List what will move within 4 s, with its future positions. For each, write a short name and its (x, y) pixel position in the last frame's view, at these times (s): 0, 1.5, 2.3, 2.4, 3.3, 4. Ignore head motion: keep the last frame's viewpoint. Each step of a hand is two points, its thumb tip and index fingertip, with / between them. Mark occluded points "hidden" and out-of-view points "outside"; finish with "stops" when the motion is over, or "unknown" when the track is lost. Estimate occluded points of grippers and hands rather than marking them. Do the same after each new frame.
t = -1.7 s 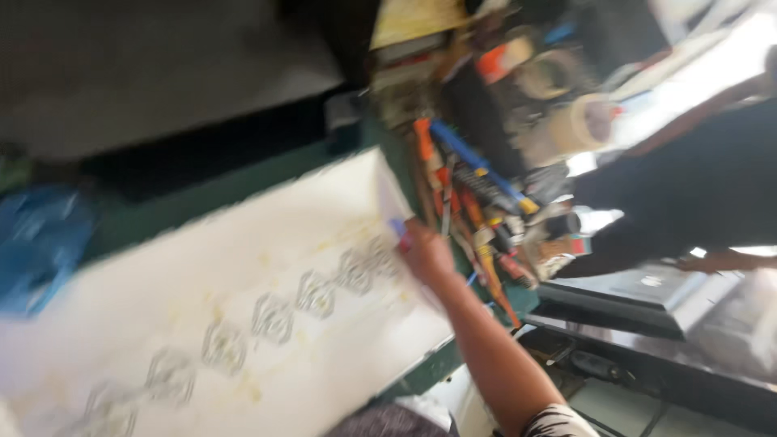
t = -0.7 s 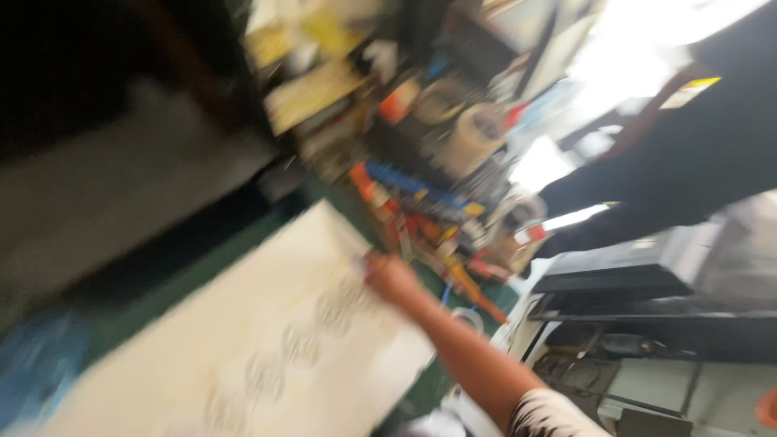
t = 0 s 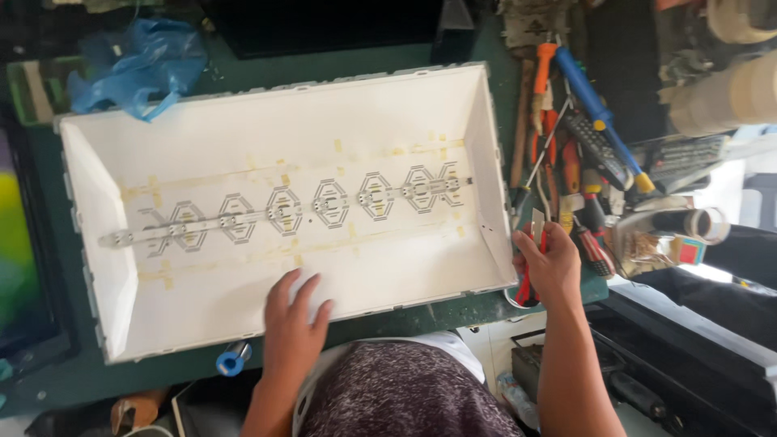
red utility knife: (534, 252) (437, 201) (383, 193) (383, 192) (393, 185) (387, 182)
left hand: (328, 303)/(317, 279) (363, 243)/(333, 206) stops
right hand: (517, 234)/(523, 236) (418, 201)/(419, 188) (359, 198)/(346, 193) (358, 198)/(345, 191) (377, 197)/(364, 196) (372, 195)/(359, 197)

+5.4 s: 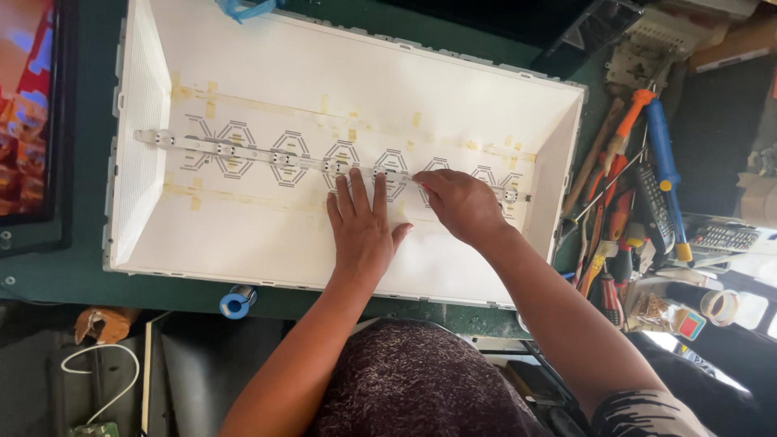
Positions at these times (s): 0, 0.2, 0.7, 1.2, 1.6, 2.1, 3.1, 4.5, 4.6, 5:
red utility knife: (456, 194) (452, 190) (450, 190) (465, 188) (465, 189) (469, 190) (536, 198) (504, 186) (506, 189) (517, 189)
left hand: (408, 225)/(379, 177) (408, 226)/(374, 176) (408, 227)/(367, 178) (407, 225)/(367, 179) (407, 225)/(367, 178) (406, 225)/(367, 178) (413, 225)/(408, 179) (410, 224)/(403, 181) stops
right hand: (429, 188)/(418, 179) (423, 191)/(410, 184) (424, 192)/(408, 183) (444, 195)/(423, 186) (448, 192)/(430, 192) (451, 195)/(438, 196) (522, 195)/(522, 175) (480, 191)/(462, 184) (485, 191)/(466, 184) (488, 189)/(472, 180)

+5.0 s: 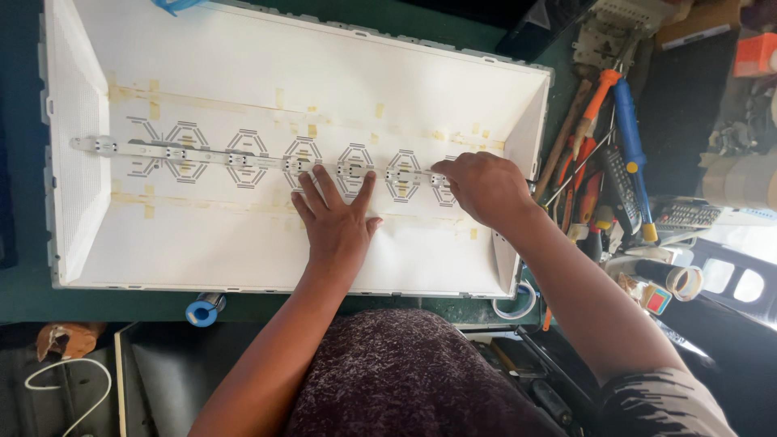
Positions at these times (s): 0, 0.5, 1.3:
red utility knife: (486, 177) (467, 177) (464, 187)
right hand: (457, 178)/(441, 170) (440, 181)/(423, 171) (440, 191)/(420, 179)

